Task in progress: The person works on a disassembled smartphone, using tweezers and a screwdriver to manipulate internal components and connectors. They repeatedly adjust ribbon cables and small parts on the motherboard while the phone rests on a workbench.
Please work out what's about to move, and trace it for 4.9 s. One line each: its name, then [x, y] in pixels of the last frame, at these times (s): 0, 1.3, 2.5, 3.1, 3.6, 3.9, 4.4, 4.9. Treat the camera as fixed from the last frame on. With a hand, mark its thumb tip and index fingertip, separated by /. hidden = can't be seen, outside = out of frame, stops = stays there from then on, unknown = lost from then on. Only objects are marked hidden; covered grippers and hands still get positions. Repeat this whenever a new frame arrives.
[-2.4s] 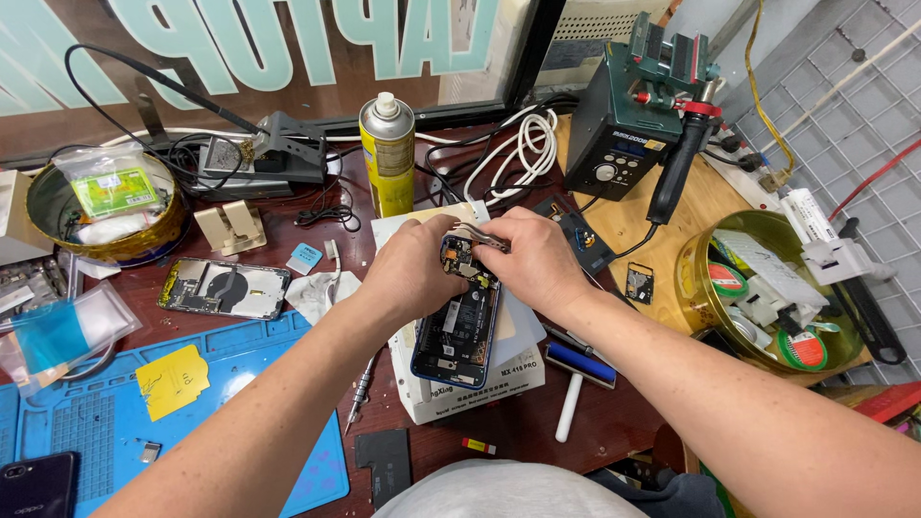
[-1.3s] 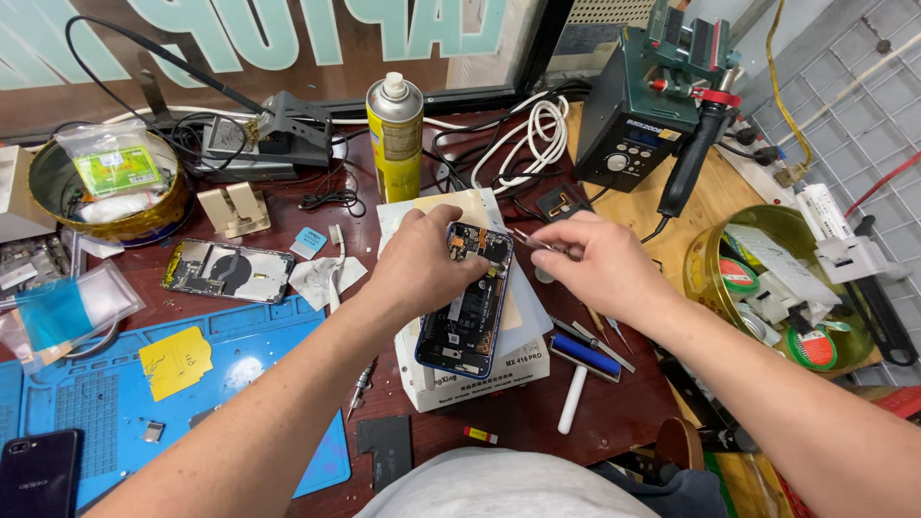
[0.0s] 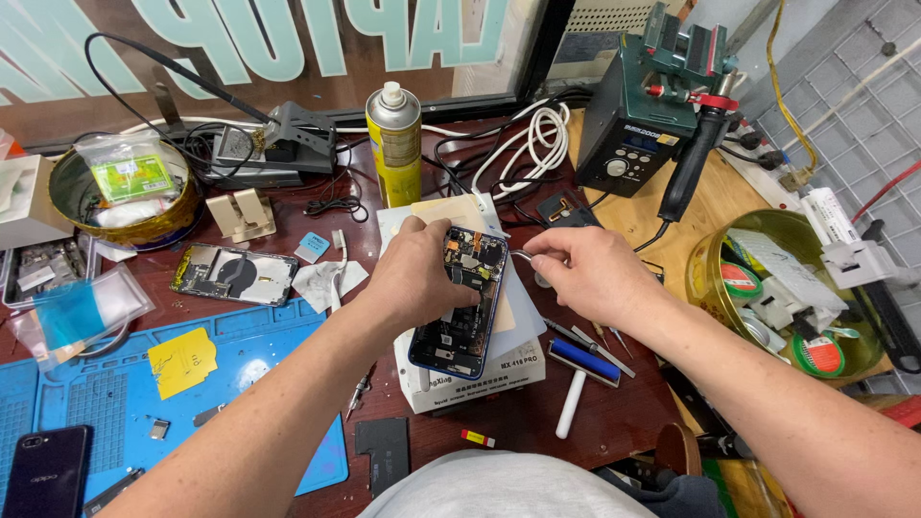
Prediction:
metal tweezers: [530, 258] [473, 235] [524, 266] [526, 268] [520, 269] [520, 271] [522, 275] [515, 236]
right hand: [534, 262]/[526, 253] [478, 243]/[474, 235] [524, 273]/[526, 264] [524, 276]/[527, 270] [519, 277]/[520, 268] [522, 276]/[523, 272] [517, 285]/[513, 272] [510, 246]/[509, 230]

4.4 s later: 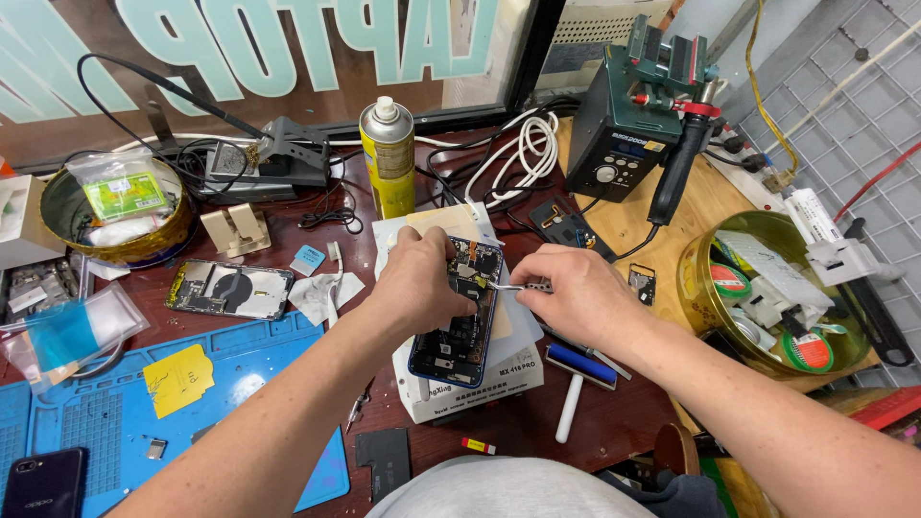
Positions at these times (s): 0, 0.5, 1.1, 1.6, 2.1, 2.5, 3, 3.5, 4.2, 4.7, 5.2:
metal tweezers: [524, 286] [516, 248] [479, 250] [474, 245] [508, 231] [488, 243] [497, 231] [505, 233] [512, 251] [505, 261] [504, 265]
left hand: [471, 316]/[445, 254] [475, 315]/[438, 243] [441, 298]/[423, 269] [441, 299]/[428, 270] [438, 278]/[447, 257] [442, 274]/[448, 263] [437, 272]/[443, 259] [449, 264]/[447, 250] [449, 236]/[444, 239] [477, 313]/[468, 289] [457, 270]/[435, 262]
right hand: [519, 296]/[515, 283] [511, 258]/[510, 242] [472, 261]/[473, 249] [470, 256]/[469, 250] [507, 244]/[510, 232] [481, 257]/[475, 239] [491, 242]/[489, 233] [487, 250]/[488, 248] [497, 265]/[500, 241] [490, 271]/[493, 248] [490, 276]/[494, 251]

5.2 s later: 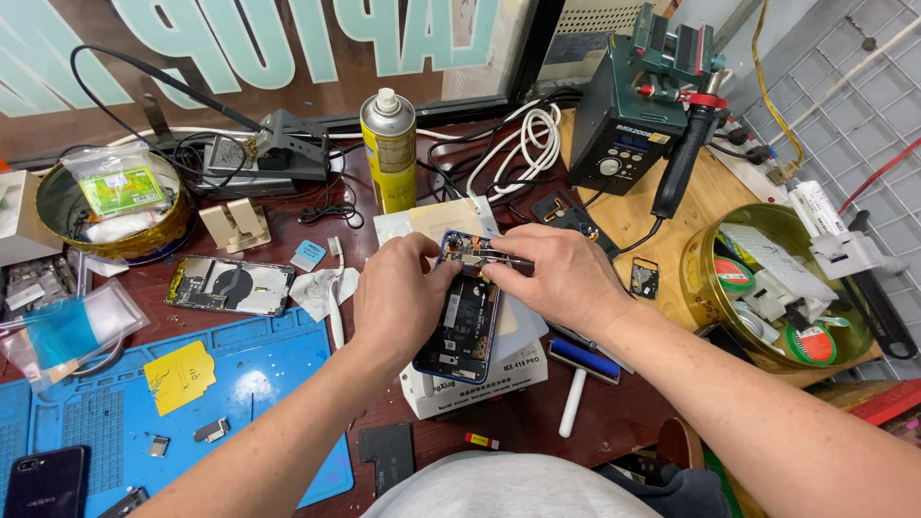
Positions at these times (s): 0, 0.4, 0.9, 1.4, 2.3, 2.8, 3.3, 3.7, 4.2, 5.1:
metal tweezers: [504, 260] [502, 261] [501, 261] [499, 261] [497, 260] [498, 260] [537, 259] [524, 277] [524, 282] [535, 287]
right hand: [490, 272]/[493, 246] [492, 274]/[495, 253] [489, 270]/[495, 255] [487, 274]/[495, 252] [486, 275]/[480, 245] [489, 283]/[479, 242] [534, 272]/[523, 258] [525, 290]/[512, 277] [526, 296]/[511, 287] [538, 298]/[523, 286]

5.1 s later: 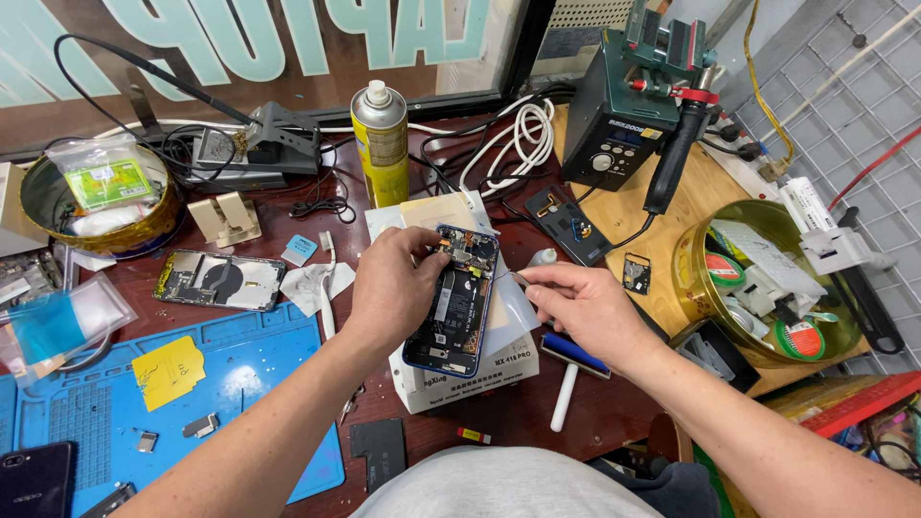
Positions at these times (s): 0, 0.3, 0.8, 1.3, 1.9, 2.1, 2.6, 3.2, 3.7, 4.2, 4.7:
metal tweezers: [530, 282] [529, 284] [508, 286] [499, 284] [500, 283] [509, 282] [499, 299] [501, 309] [475, 305] [466, 307] [462, 316]
right hand: [533, 293]/[517, 281] [532, 297]/[520, 283] [509, 298]/[506, 286] [501, 293]/[500, 285] [504, 293]/[499, 286] [511, 290]/[504, 281] [508, 310]/[500, 303] [514, 323]/[507, 319] [484, 317]/[479, 312] [478, 320]/[468, 310] [474, 330]/[464, 322]

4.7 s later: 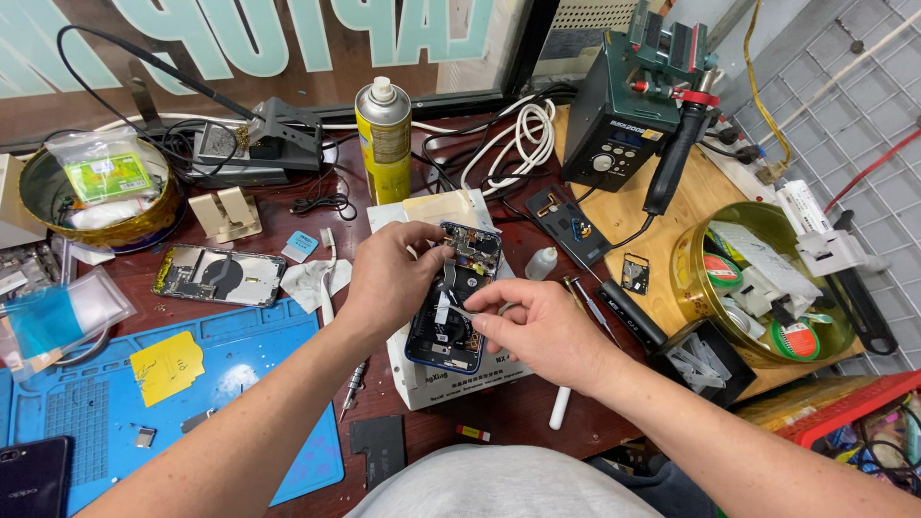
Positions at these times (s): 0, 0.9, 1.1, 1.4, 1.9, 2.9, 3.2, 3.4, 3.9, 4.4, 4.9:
metal tweezers: [463, 309] [475, 300] [494, 289] [508, 279] [499, 280] [517, 214] [494, 211] [492, 210] [501, 218] stops
left hand: [448, 252]/[439, 236] [441, 251]/[438, 234] [442, 250]/[439, 235] [442, 249]/[439, 236] [443, 250]/[438, 236] [442, 259]/[442, 248] [441, 258]/[443, 247] [444, 259]/[445, 250] [429, 257]/[433, 237] [454, 246]/[422, 246] [460, 249]/[423, 241]
right hand: [476, 324]/[465, 316] [482, 313]/[479, 298] [503, 301]/[496, 282] [518, 291]/[510, 279] [504, 289]/[497, 278] [499, 234]/[502, 235] [474, 231]/[483, 233] [473, 232]/[482, 232] [479, 244]/[488, 231] stops

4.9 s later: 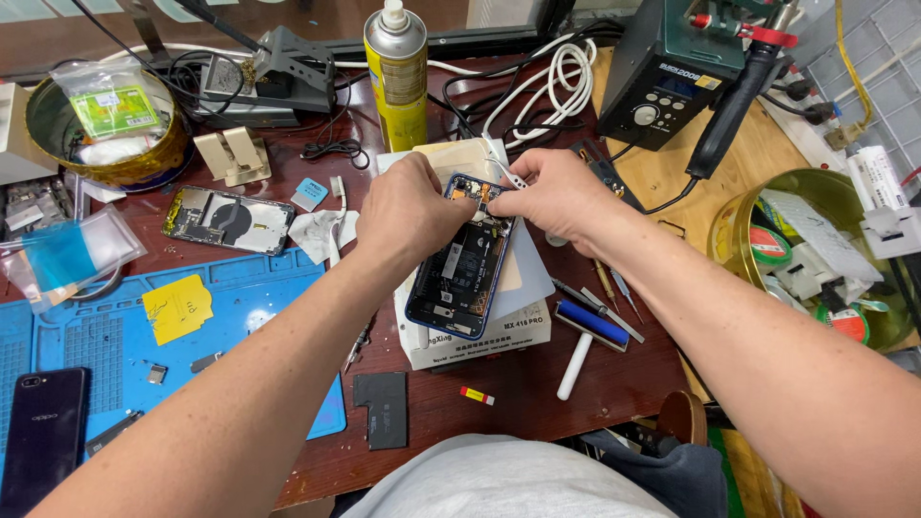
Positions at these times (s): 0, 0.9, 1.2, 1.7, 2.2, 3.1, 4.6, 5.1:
opened blue smartphone: [460, 258] [460, 259] [468, 256] [469, 256] [465, 259] [472, 255] [475, 247] [476, 246]
metal tweezers: [514, 178] [502, 165] [503, 162] [505, 163] [500, 162] [504, 160] [533, 212] [623, 179]
left hand: [469, 208]/[430, 196] [467, 209]/[429, 201] [471, 208]/[437, 183] [469, 204]/[451, 184] [469, 208]/[450, 189] [471, 202]/[451, 193] [491, 246]/[434, 197] [487, 246]/[434, 199]
right hand: [493, 209]/[501, 192] [494, 190]/[502, 191] [482, 187]/[507, 192] [483, 188]/[504, 191] [481, 188]/[500, 191] [479, 186]/[501, 190] [507, 233]/[516, 229] [607, 163]/[598, 162]

